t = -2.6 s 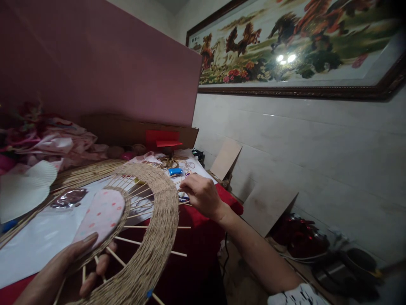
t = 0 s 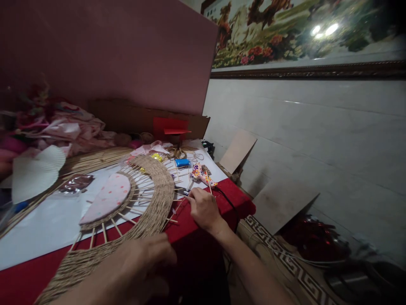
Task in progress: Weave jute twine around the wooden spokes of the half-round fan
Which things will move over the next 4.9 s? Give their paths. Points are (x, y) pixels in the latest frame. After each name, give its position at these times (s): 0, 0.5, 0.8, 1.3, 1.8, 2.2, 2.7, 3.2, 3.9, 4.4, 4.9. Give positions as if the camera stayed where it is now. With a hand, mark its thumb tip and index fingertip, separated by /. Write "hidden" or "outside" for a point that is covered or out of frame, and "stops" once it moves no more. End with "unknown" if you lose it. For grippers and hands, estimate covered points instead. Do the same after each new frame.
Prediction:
half-round woven jute fan: (127, 213) (127, 213) (130, 213) (133, 211) (131, 214) (130, 215) (133, 211) (137, 210) (138, 207) (138, 203) (140, 202)
strand of jute twine: (181, 203) (180, 200) (179, 199) (180, 197) (178, 190) (177, 184) (180, 184) (183, 177) (181, 168) (180, 167) (177, 159)
left hand: (159, 274)/(167, 273) (141, 195)/(143, 192) (142, 199)/(149, 195) (150, 196)/(152, 202) (147, 196)/(151, 202) (148, 196)/(149, 201) (148, 197)/(152, 204) (149, 200)/(153, 209) (149, 203)/(153, 211) (149, 204)/(152, 214) (151, 206)/(153, 217)
right hand: (190, 197)/(189, 200) (188, 194)/(188, 196) (187, 194)/(186, 196) (187, 193)/(187, 195) (180, 186)/(182, 188) (181, 181)/(181, 183) (183, 182)/(182, 185) (184, 171)/(186, 174) (182, 168)/(182, 169) (178, 167)/(180, 167) (175, 160)/(179, 159)

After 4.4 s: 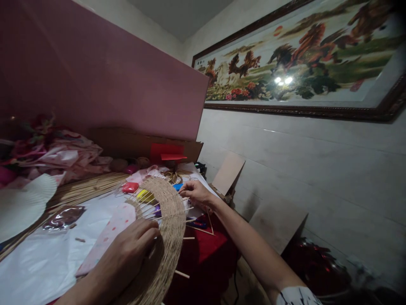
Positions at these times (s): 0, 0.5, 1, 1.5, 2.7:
strand of jute twine: (180, 194) (177, 185) (174, 176) (165, 173) (172, 175)
left hand: (153, 238)/(155, 250) (154, 240)/(156, 253) (157, 244)/(158, 257) (154, 240)/(156, 251) (157, 243)/(161, 251)
right hand: (178, 194)/(180, 194) (175, 186)/(179, 186) (174, 170)/(176, 169) (164, 170)/(164, 168) (174, 174)/(175, 174)

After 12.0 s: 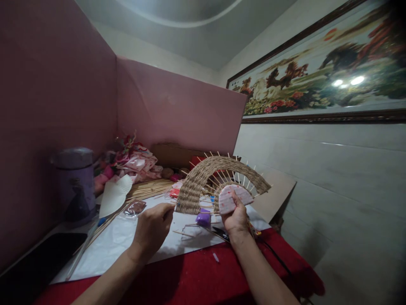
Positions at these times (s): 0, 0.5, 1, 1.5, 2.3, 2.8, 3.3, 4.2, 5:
half-round woven jute fan: (219, 182) (220, 181) (221, 181) (222, 182) (224, 182) (218, 182) (215, 184) (207, 190) (203, 195)
left hand: (171, 209)/(177, 209) (173, 209)/(181, 204) (179, 211)/(182, 204) (176, 210)/(178, 210) (173, 210)/(177, 211) (177, 205)/(175, 207) (177, 205)/(170, 212) (182, 214)/(178, 214) (181, 208)/(178, 219)
right hand: (231, 192)/(232, 188) (233, 192)/(231, 190) (234, 191)/(233, 189) (233, 191)/(233, 189) (233, 192)/(234, 188) (231, 192)/(233, 188) (229, 193)/(230, 189) (223, 194)/(222, 191) (223, 191)/(221, 189)

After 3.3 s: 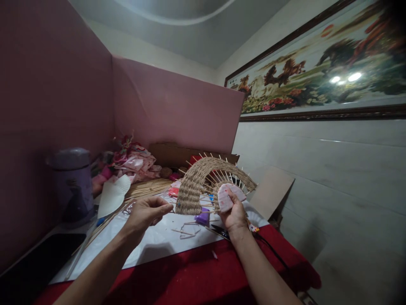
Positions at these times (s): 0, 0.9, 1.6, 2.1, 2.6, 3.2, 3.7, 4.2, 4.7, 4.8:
half-round woven jute fan: (213, 182) (205, 188) (201, 193) (192, 199) (195, 196) (196, 196) (200, 197) (196, 196) stops
strand of jute twine: (173, 208) (173, 209) (174, 210) (176, 214) (182, 218) (179, 215) (178, 216) (178, 214) stops
left hand: (174, 203)/(168, 211) (179, 212)/(175, 213) (178, 206)/(176, 217) (183, 210)/(178, 221) (182, 226)/(188, 211) (180, 216)/(178, 219) (177, 215)/(172, 219) (178, 212)/(174, 216) stops
right hand: (227, 191)/(228, 187) (221, 192)/(220, 189) (221, 190)/(219, 187) (191, 208)/(189, 204) (195, 211)/(192, 202) (195, 210)/(194, 201) stops

